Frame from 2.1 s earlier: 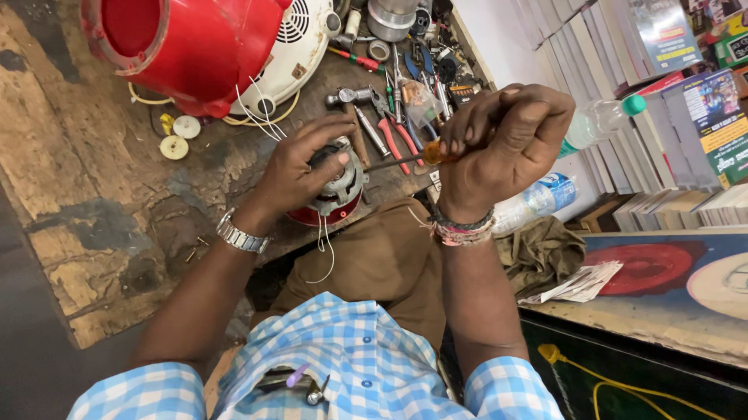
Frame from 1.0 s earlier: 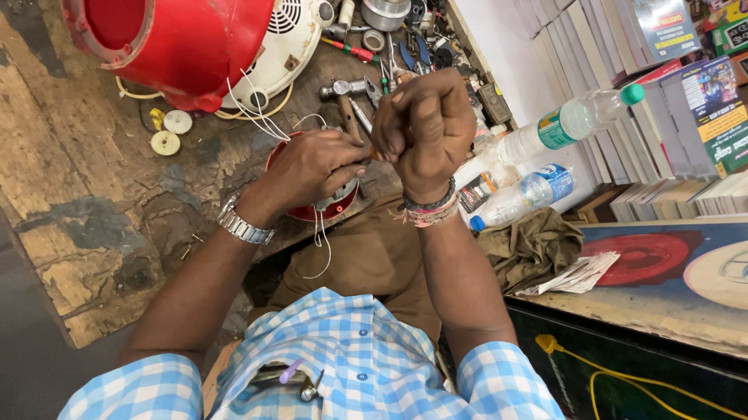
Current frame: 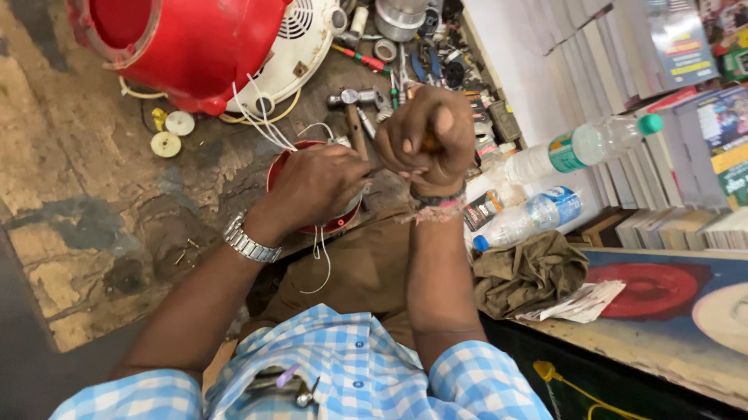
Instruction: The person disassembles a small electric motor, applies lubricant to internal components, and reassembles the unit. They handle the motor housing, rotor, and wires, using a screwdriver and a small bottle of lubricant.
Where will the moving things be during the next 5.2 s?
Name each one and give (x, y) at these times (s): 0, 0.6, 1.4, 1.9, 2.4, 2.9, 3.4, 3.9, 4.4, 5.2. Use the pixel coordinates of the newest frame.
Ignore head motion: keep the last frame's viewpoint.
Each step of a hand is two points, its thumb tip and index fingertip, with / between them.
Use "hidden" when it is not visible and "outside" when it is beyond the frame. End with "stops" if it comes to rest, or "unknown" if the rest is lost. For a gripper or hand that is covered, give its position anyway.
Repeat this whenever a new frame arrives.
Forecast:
orange-handled screwdriver: (403, 154) (388, 165) (402, 179) (340, 144) (344, 94) (327, 105) (330, 111) (324, 122) (331, 124) (333, 120)
grey electric motor with white wires: (333, 187) (329, 192) (328, 174) (338, 173) (338, 173) (338, 175) (338, 176) (337, 176) (339, 177) (328, 189)
round red base plate: (313, 189) (312, 192) (330, 199) (337, 202) (338, 201) (338, 202) (337, 204) (337, 205) (337, 204) (318, 201)
left hand: (364, 185)/(367, 169) (363, 194)/(371, 176) (335, 220)/(305, 132) (342, 215)/(321, 131) (341, 215)/(324, 137) (339, 217)/(323, 141) (338, 218)/(323, 144) (338, 218)/(323, 144) (339, 230)/(322, 143) (337, 235)/(323, 148)
right hand: (451, 112)/(418, 144) (446, 112)/(421, 136) (523, 165)/(476, 163) (407, 80)/(383, 99) (365, 12)/(361, 3) (324, 52)/(326, 30) (333, 61)/(335, 42) (339, 55)/(319, 74) (340, 48)/(333, 81) (341, 67)/(336, 93)

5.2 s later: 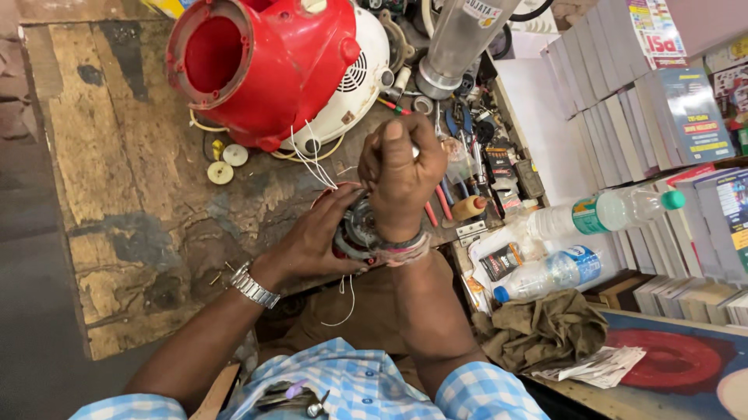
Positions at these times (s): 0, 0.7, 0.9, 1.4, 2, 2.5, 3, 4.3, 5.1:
orange-handled screwdriver: (382, 172) (384, 169) (387, 160) hidden hidden hidden (389, 155) (416, 171) (416, 171)
grey electric motor with white wires: (359, 226) (370, 216) (371, 216) (370, 222) (359, 233) (350, 229) (346, 210) (319, 199) (333, 206)
round red base plate: (348, 237) (363, 251) (364, 251) (361, 253) (351, 234) (360, 240) (368, 245) (360, 255) (360, 255)
left hand: (362, 271)/(359, 188) (365, 262)/(356, 193) (365, 262)/(353, 192) (365, 269)/(360, 188) (359, 275)/(353, 190) (356, 269)/(350, 184) (337, 256)/(326, 165) (299, 217)/(319, 237) (306, 215)/(344, 244)
right hand: (396, 126)/(386, 146) (420, 103)/(402, 122) (421, 97)/(408, 126) (398, 114)/(386, 144) (383, 131)/(370, 153) (381, 114)/(370, 122) (379, 118)/(405, 98) (324, 236)/(339, 179) (329, 246)/(345, 172)

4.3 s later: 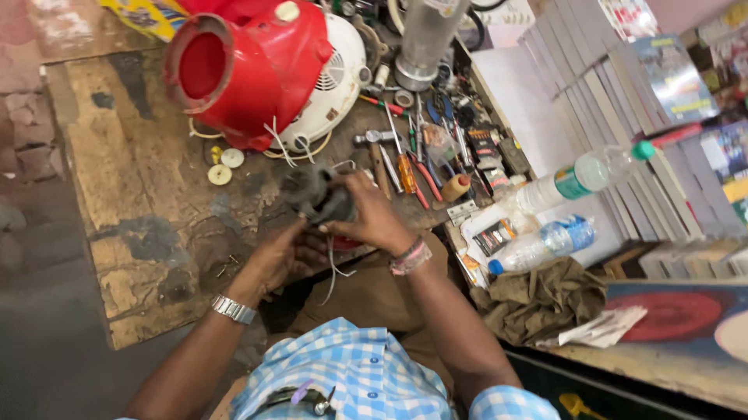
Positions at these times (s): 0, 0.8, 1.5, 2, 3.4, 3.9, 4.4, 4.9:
grey electric motor with white wires: (316, 196) (328, 201) (334, 149) (352, 168) (344, 172) (338, 170) (343, 182) (347, 201)
left hand: (299, 216)/(321, 234) (304, 211)/(343, 238) (322, 169)/(337, 145) (356, 190)/(348, 154) (345, 189)/(343, 164) (337, 184)/(333, 152) (362, 215)/(325, 160) (352, 237)/(329, 178)
right hand: (322, 229)/(331, 174) (327, 238)/(335, 165) (366, 207)/(388, 169) (389, 195)/(390, 174) (386, 204)/(397, 183) (390, 212)/(400, 183) (376, 226)/(389, 207) (376, 226)/(375, 218)

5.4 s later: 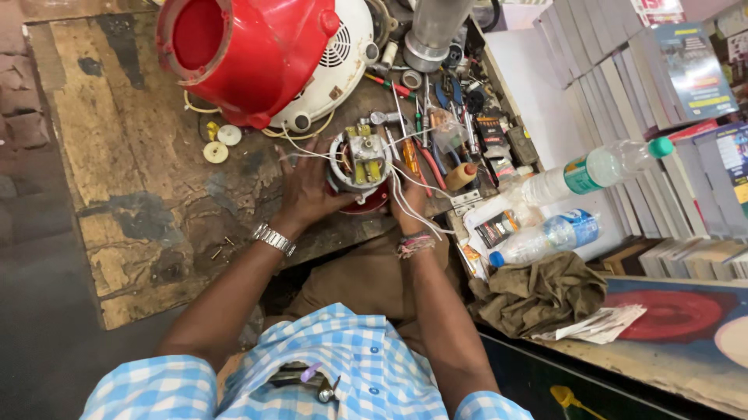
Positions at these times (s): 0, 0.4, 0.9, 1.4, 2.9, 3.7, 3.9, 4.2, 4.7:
cream plastic disc: (215, 152) (215, 152) (215, 152) (215, 152) (216, 151) (244, 182) (245, 181) (248, 176) (239, 138)
left hand: (359, 199)/(330, 136) (251, 158)/(204, 90) (197, 186)/(194, 166) (231, 248)/(227, 231) (222, 176)/(210, 159) (256, 194)/(237, 159) (256, 196)/(242, 169) (255, 188)/(242, 165) (248, 149)/(236, 124)
right hand: (389, 168)/(393, 154) (396, 178)/(395, 169) (328, 241)/(337, 237) (341, 229)/(346, 226) stops

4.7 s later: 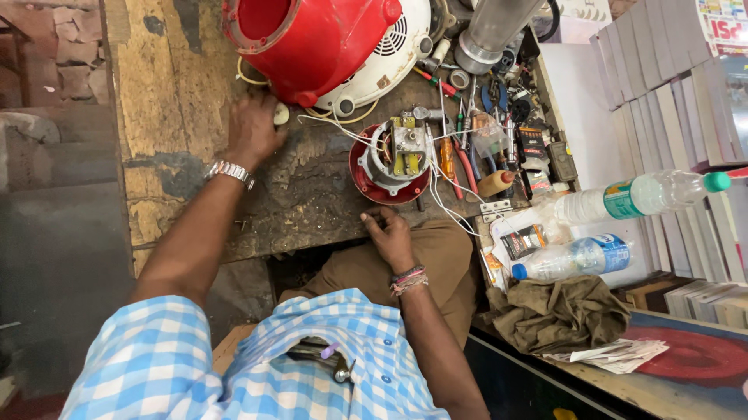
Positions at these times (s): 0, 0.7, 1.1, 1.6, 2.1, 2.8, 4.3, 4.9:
cream plastic disc: (279, 114) (259, 137) (256, 141) (252, 148) (247, 155) stops
white plastic disc: (274, 109) (274, 109) (274, 109) (270, 160) stops
left hand: (285, 127)/(277, 101) (265, 141)/(262, 131) (276, 169)/(264, 143) (278, 169)/(268, 148) (276, 85)/(273, 51) (266, 79)/(260, 74) (323, 166)/(320, 153) (350, 169)/(352, 152)

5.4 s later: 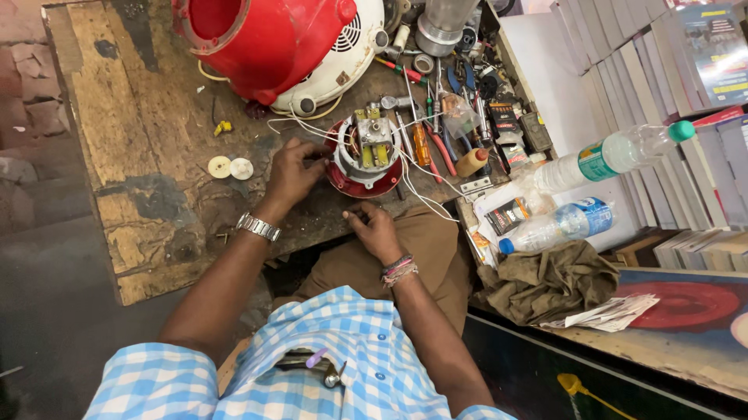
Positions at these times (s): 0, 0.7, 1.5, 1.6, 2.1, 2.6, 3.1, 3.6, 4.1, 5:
crumpled olive cloth: (549, 283) (549, 283) (549, 283) (549, 283) (549, 283) (546, 262) (530, 256) (530, 256) (535, 246) (542, 236)
blue-capped water bottle: (557, 225) (557, 225) (557, 225) (557, 225) (557, 225) (543, 217) (534, 207) (534, 207) (533, 194) (539, 189)
green-capped water bottle: (604, 160) (604, 160) (604, 160) (604, 160) (604, 160) (604, 160) (604, 160) (604, 160) (557, 168) (573, 161)
hinged board covered with papers: (531, 243) (531, 243) (531, 243) (531, 243) (531, 243) (531, 243) (531, 243) (531, 243) (537, 238) (552, 240)
folded printed papers: (608, 315) (608, 315) (608, 315) (608, 315) (608, 315) (608, 315) (608, 315) (608, 315) (620, 316) (635, 316)
left hand: (326, 164)/(326, 149) (338, 162)/(335, 145) (334, 163)/(329, 148) (319, 165)/(318, 149) (267, 179)/(241, 158) (277, 183)/(258, 159) (281, 181)/(267, 162) (447, 280)/(449, 283) (458, 267)/(464, 274) (463, 248)/(471, 270)
right hand: (345, 213)/(350, 211) (349, 210)/(354, 208) (346, 215)/(351, 210) (339, 223)/(344, 218) (454, 320)/(457, 319) (450, 263)/(473, 259) (461, 321)/(459, 317) (454, 312)/(467, 302) (445, 310)/(477, 312) (446, 310)/(481, 306)

